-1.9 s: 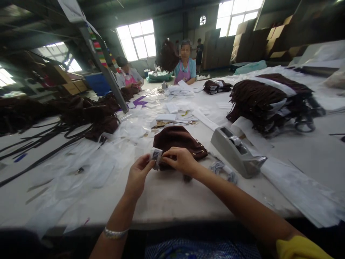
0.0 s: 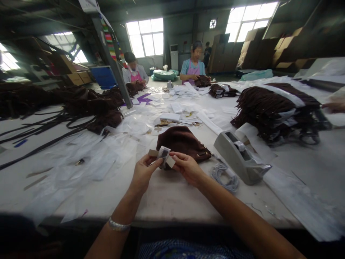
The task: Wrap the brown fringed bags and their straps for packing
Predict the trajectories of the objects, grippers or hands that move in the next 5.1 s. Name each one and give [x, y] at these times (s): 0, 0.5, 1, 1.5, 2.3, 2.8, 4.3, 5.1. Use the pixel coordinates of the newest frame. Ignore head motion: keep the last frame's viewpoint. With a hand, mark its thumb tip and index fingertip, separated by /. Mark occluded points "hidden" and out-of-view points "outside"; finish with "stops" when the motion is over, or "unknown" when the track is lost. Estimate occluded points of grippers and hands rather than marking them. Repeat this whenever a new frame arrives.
small wrapped buckle strap: [163, 156] [164, 157] [166, 158] [164, 161] [164, 162] [167, 159] stops
small cardboard strip: [162, 158] [159, 161] [160, 161] [161, 163] [163, 164] [166, 160] [167, 162] [169, 163]
left hand: [162, 160]/[161, 155] [164, 163]/[161, 161] [163, 164]/[163, 161] [163, 166]/[163, 163] [162, 166]/[161, 164] [164, 164]/[163, 161] [168, 167]/[167, 159] [170, 165]/[165, 159]
right hand: [174, 155]/[169, 153] [164, 161]/[165, 159] [166, 161]/[169, 163] [165, 166]/[166, 168] [166, 169]/[166, 169] [167, 166]/[168, 167] [171, 163]/[170, 160] [258, 155]/[258, 158]

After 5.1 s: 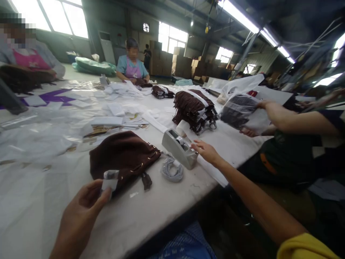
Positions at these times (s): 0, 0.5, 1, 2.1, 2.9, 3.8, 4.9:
small wrapped buckle strap: [110, 181] [109, 183] [107, 184] [118, 180] [115, 181] [122, 186] [71, 179]
small cardboard strip: [109, 185] [110, 186] [107, 188] [109, 190] [110, 189] [115, 192] hidden
left hand: [111, 188]/[103, 182] [108, 189]/[102, 183] [108, 190]/[102, 183] [111, 197]/[107, 188] [112, 194]/[107, 186] [121, 201]/[111, 192] [111, 138]/[104, 140]
right hand: [191, 145]/[192, 148] [202, 146]/[199, 147] [198, 157]/[199, 158] [114, 193]/[120, 179] [120, 185]/[113, 186] [118, 197]/[123, 186] [169, 188]/[165, 188]

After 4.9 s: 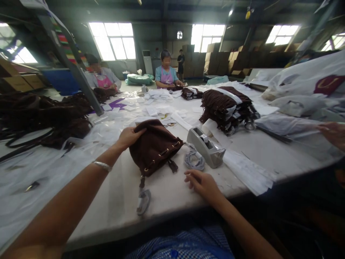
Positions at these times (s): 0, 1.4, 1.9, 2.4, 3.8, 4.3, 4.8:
brown fringed bag: [154, 147] [158, 170] [161, 171] [161, 172] [164, 167] [164, 168] [162, 170]
left hand: [147, 130]/[143, 131] [143, 177]/[135, 168] [137, 181]/[138, 172] [148, 179]/[148, 179] [160, 171]/[162, 165] [157, 175]/[156, 162] [151, 180]/[142, 166]
right hand: [188, 176]/[185, 175] [179, 172]/[179, 162] [186, 171]/[180, 165] [185, 175]/[182, 171] [175, 171]/[174, 161] [178, 173]/[176, 163] [178, 176]/[177, 164]

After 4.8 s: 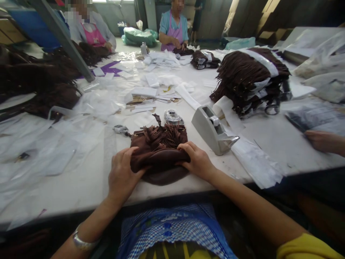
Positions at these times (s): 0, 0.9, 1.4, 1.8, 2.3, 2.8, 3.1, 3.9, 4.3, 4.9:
left hand: [147, 164]/[136, 149] [141, 164]/[131, 155] [144, 167]/[136, 153] [154, 157]/[153, 151] [150, 161]/[154, 149] [144, 175]/[152, 162] [159, 176]/[161, 167] [159, 185]/[166, 175] [164, 194]/[168, 188] [159, 175]/[162, 160]
right hand: [178, 162]/[178, 150] [191, 154]/[190, 151] [182, 163]/[181, 146] [171, 155]/[171, 145] [174, 159]/[171, 151] [176, 162]/[175, 164] [181, 168]/[175, 162] [186, 180]/[177, 177] [175, 192]/[167, 180] [174, 187]/[170, 162]

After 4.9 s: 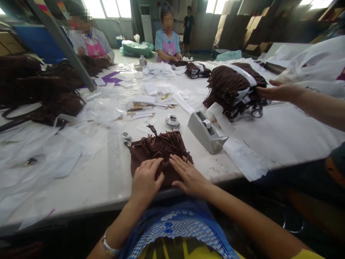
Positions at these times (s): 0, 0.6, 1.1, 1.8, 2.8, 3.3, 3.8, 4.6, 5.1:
brown fringed bag: [160, 157] [158, 156] [160, 158] [153, 158] [156, 160] [156, 143] [158, 135] [158, 145] [162, 154]
plastic-wrapped coiled strap: [172, 121] [172, 121] [172, 121] [172, 121] [172, 121] [173, 120] [160, 122] hidden hidden
left hand: [160, 172]/[163, 159] [182, 166]/[183, 151] [129, 152]/[122, 146] [170, 171]/[170, 159] [155, 190]/[159, 175] [143, 133]/[145, 130] [156, 135]/[161, 138] [153, 136]/[158, 134] [150, 141]/[150, 138]
right hand: [174, 182]/[170, 160] [174, 182]/[169, 164] [172, 182]/[167, 163] [161, 157]/[156, 149] [171, 156]/[167, 152] [173, 120]/[179, 118] [163, 118]/[162, 115] [162, 137]/[159, 134] [158, 137]/[162, 136]

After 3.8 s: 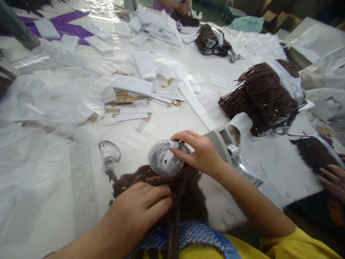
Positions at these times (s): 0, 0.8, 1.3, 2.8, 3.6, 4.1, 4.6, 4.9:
brown fringed bag: [167, 198] [164, 202] [166, 201] [161, 211] [173, 240] stops
white wrapping sheet: hidden hidden hidden [142, 124] [160, 208] [170, 216] [169, 217] [170, 222]
left hand: [164, 204]/[172, 204] [153, 177]/[161, 169] [151, 207]/[151, 204] [177, 250]/[183, 224] [158, 172]/[167, 165] [169, 227]/[176, 213] [146, 221]/[139, 199] [173, 231]/[167, 206]
right hand: [174, 149]/[171, 142] [170, 186]/[161, 169] [161, 172]/[165, 162] [155, 123]/[152, 123] [173, 205]/[169, 209] [186, 204]/[173, 215] [183, 217]/[169, 212] [177, 217]/[170, 216]

